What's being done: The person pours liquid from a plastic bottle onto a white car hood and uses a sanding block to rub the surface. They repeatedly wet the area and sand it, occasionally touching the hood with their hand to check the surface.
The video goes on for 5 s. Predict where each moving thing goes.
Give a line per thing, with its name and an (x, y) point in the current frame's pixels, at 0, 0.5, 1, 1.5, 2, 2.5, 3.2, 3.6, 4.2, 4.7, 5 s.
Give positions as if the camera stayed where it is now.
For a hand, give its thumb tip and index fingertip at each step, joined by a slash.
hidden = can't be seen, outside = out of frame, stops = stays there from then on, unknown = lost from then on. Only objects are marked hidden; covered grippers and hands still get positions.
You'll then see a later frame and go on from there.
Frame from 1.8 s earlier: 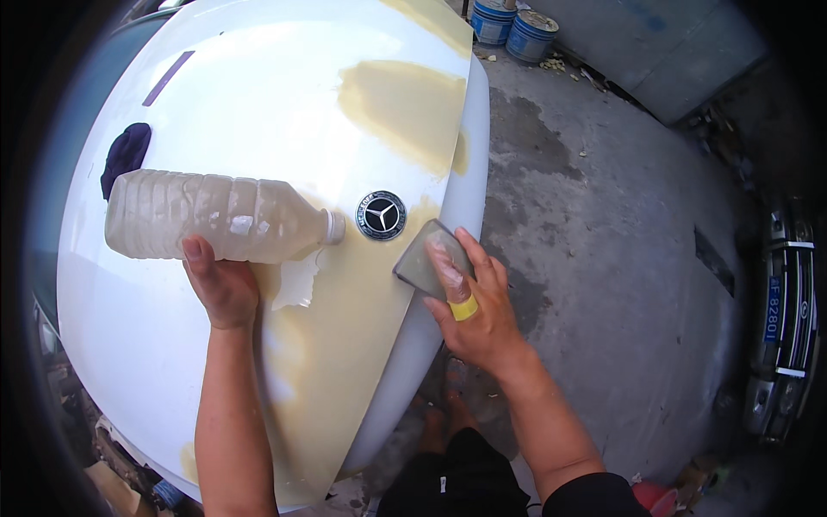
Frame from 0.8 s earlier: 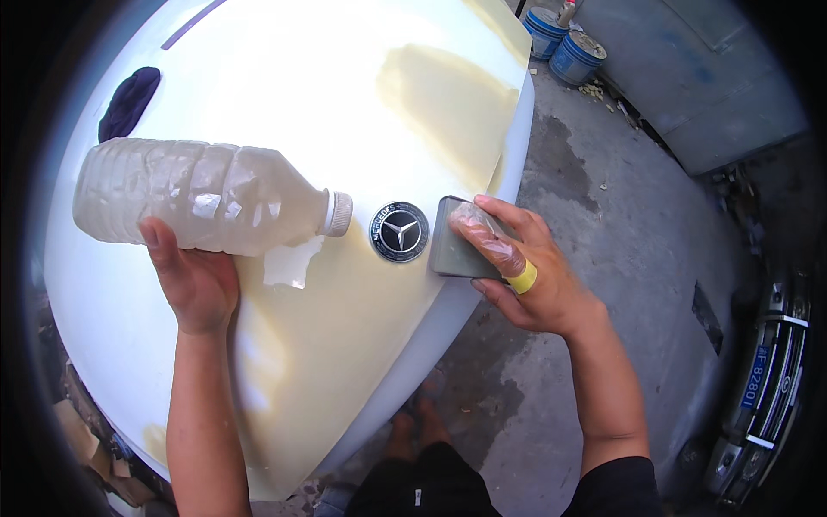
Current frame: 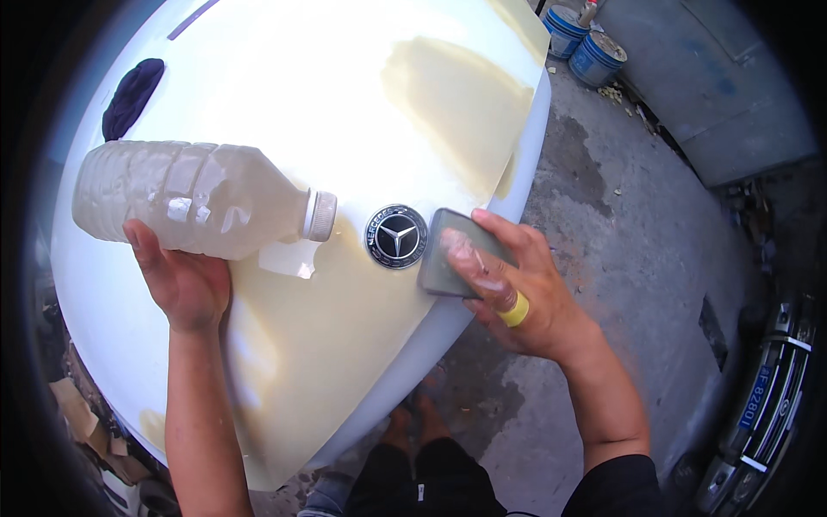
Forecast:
dark rectangular sanding block: (463, 256) (483, 207) (457, 281) (481, 212) (459, 273) (488, 225) (500, 241) (476, 288) (505, 246) (483, 255) (472, 266)
purple sandpaper sheet: hidden hidden hidden hidden hidden (460, 233) (473, 243) (447, 297) (479, 247) (453, 264) (443, 281)
right hand: (476, 293)/(448, 254) (491, 267)/(467, 210) (473, 303)/(443, 265) (486, 269)/(460, 213) (469, 299)/(448, 253) (481, 278)/(483, 220) (478, 277)/(505, 218) (462, 303)/(493, 249) (475, 280)/(509, 228) (470, 277)/(501, 208) (461, 292)/(482, 226)

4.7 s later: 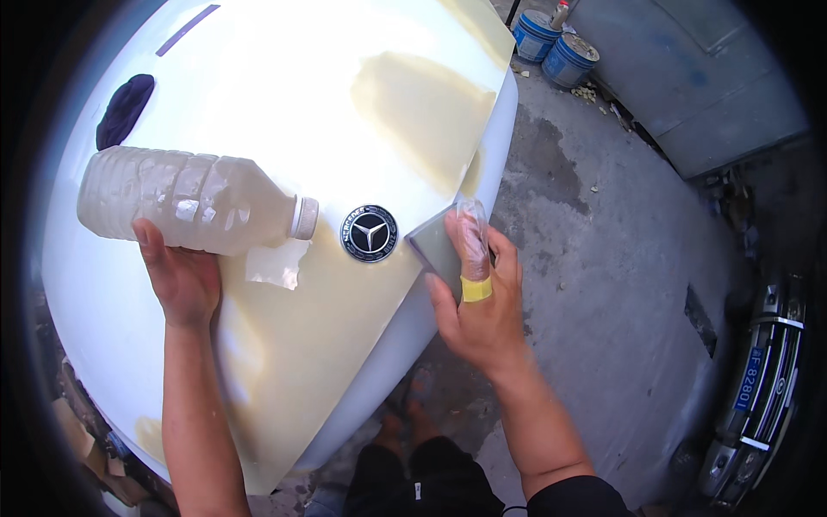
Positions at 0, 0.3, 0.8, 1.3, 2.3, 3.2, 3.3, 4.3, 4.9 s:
translucent plastic water bottle: (191, 200) (192, 200) (195, 195) (192, 202) (194, 199) (184, 202) (184, 200) (184, 196) (196, 181)
dark rectangular sanding block: (448, 248) (438, 258) (469, 200) (432, 251) (468, 225) (454, 269) (457, 264) (381, 361) (388, 321)
purple sandpaper sheet: (423, 257) (414, 273) (445, 213) (412, 280) (447, 235) (434, 262) (438, 256) (353, 365) (357, 322)
left hand: (131, 225)/(165, 177) (134, 226)/(168, 178) (136, 219)/(172, 170) (134, 223)/(169, 170) (135, 223)/(170, 174) (127, 222)/(162, 175) (128, 221)/(163, 175) (124, 206)/(165, 163) (146, 186)/(199, 141)
right hand: (439, 270)/(461, 204) (432, 283)/(444, 220) (452, 252)/(455, 190) (449, 282)/(426, 227) (454, 268)/(467, 209) (422, 295)/(475, 253) (423, 291)/(476, 249) (358, 375)/(393, 345) (363, 353)/(386, 310)

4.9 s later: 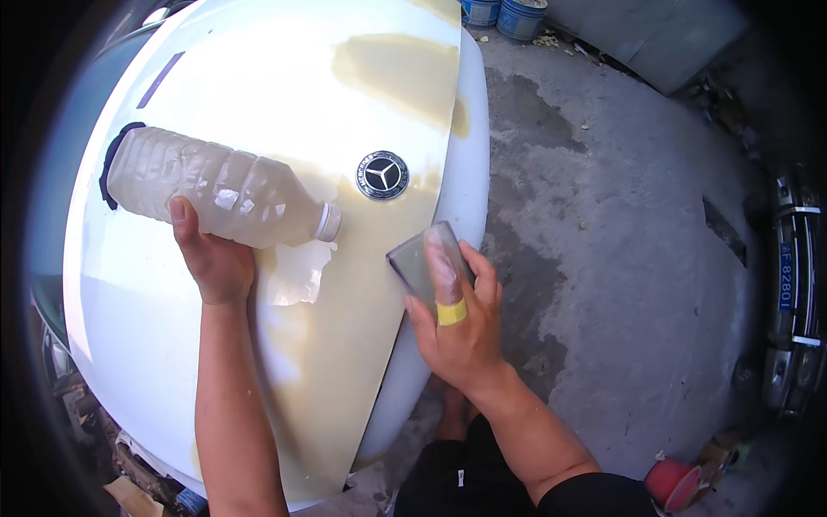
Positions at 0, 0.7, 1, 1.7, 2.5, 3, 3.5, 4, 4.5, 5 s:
dark rectangular sanding block: (429, 268) (426, 251) (413, 243) (450, 227) (426, 231) (451, 216) (435, 244) (437, 223) (434, 220) (434, 242)
purple sandpaper sheet: (401, 277) (399, 253) (385, 245) (425, 225) (403, 253) (429, 220) (411, 253) (415, 248) (412, 250) (409, 264)
right hand: (413, 309)/(425, 254) (410, 282)/(432, 217) (405, 266)/(429, 196) (418, 256)/(444, 188) (435, 257)/(425, 196) (435, 254)/(443, 191) (425, 275)/(434, 210) (440, 268)/(424, 212) (443, 262)/(418, 207) (439, 273)/(429, 218)

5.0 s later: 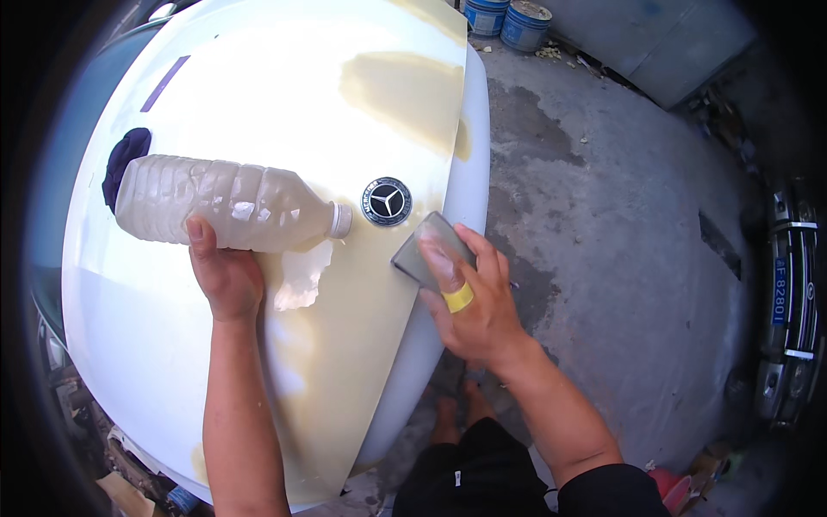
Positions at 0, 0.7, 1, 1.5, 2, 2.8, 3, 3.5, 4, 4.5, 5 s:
translucent plastic water bottle: (227, 204) (223, 200) (224, 196) (225, 189) (203, 183) (208, 181) (211, 179) (209, 183) (212, 186) (208, 189) (203, 193)
dark rectangular sanding block: (433, 255) (425, 278) (408, 259) (423, 253) (388, 255) (372, 250) (401, 255) (405, 258) (423, 259) (438, 263) (546, 279)
purple sandpaper sheet: (408, 275) (398, 281) (381, 255) (394, 250) (356, 250) (342, 245) (371, 251) (381, 254) (402, 254) (417, 260) (529, 291)
left hand: (191, 218)/(219, 175) (187, 216)/(218, 174) (189, 215)/(225, 171) (198, 204)/(235, 166) (176, 199)/(208, 165) (184, 197)/(219, 163) (188, 197)/(219, 164) (186, 197)/(216, 164) (185, 198)/(217, 165) (177, 203)/(210, 172) (176, 207)/(208, 177)
right hand: (436, 285)/(429, 232) (419, 291)/(441, 233) (393, 278)/(423, 214) (405, 267)/(447, 211) (372, 263)/(423, 207) (368, 257)/(423, 207) (373, 258)/(429, 207) (388, 267)/(442, 215) (409, 268)/(454, 209) (401, 276)/(437, 216) (529, 285)/(564, 245)

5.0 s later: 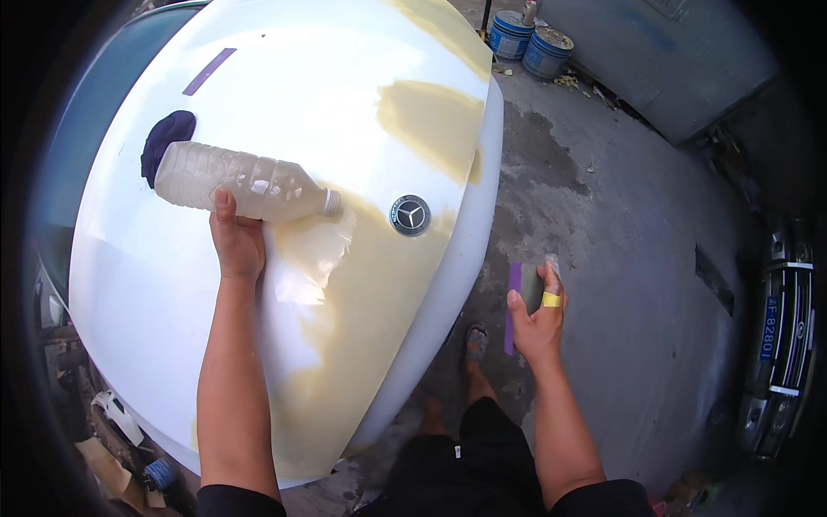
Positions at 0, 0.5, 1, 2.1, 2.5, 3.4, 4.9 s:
translucent plastic water bottle: (242, 182) (206, 256) (186, 420) (182, 381) (229, 317) (403, 132) (551, 106)
dark rectangular sanding block: (530, 292) (562, 276) (295, 271) hidden hidden (183, 320) (183, 320)
purple sandpaper sheet: (513, 300) (556, 286) (286, 296) (105, 393) (105, 393) (89, 359) (315, 281)
left hand: (218, 190)/(246, 168) (173, 276)/(200, 248) (183, 454)/(184, 407) (174, 423)/(182, 364) (264, 327)/(197, 294) (151, 337)/(146, 324) (349, 357)/(310, 299)
right hand: (514, 296)/(549, 263) (550, 273)/(549, 245) (298, 282)/(281, 221) (139, 321)/(121, 247) (263, 316)/(163, 237) (376, 215)/(380, 125) (548, 149)/(525, 112)

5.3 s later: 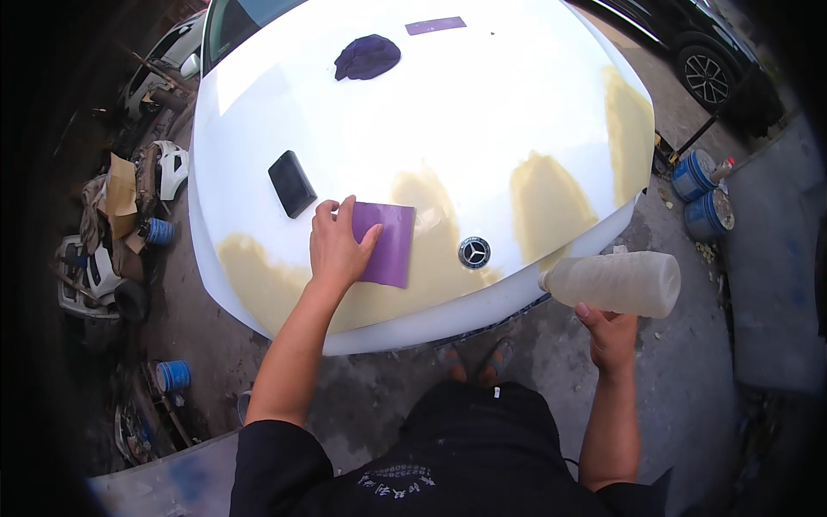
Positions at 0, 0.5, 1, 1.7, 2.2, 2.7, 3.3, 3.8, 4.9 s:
translucent plastic water bottle: (614, 283) (609, 297) (607, 302) (559, 230) (493, 193) (488, 209) (580, 244) (587, 303) (564, 320)
purple sandpaper sheet: (381, 244) (377, 244) (377, 244) (419, 320) (461, 339) (469, 367) (390, 278) (424, 266) (431, 235)
left hand: (372, 228)/(349, 199) (395, 305)/(409, 241) (397, 282)/(404, 252) (400, 315)/(399, 287) (487, 404)/(457, 302) (473, 356)/(486, 339) (395, 298)/(425, 263) (433, 306)/(444, 256) (430, 266)/(451, 235)
right hand: (579, 305)/(600, 265) (573, 320)/(597, 280) (571, 327)/(594, 285) (508, 265)/(525, 221) (436, 225)/(462, 193) (434, 234)/(448, 212) (543, 247)/(565, 227) (550, 306)/(587, 283) (514, 323)/(572, 278)

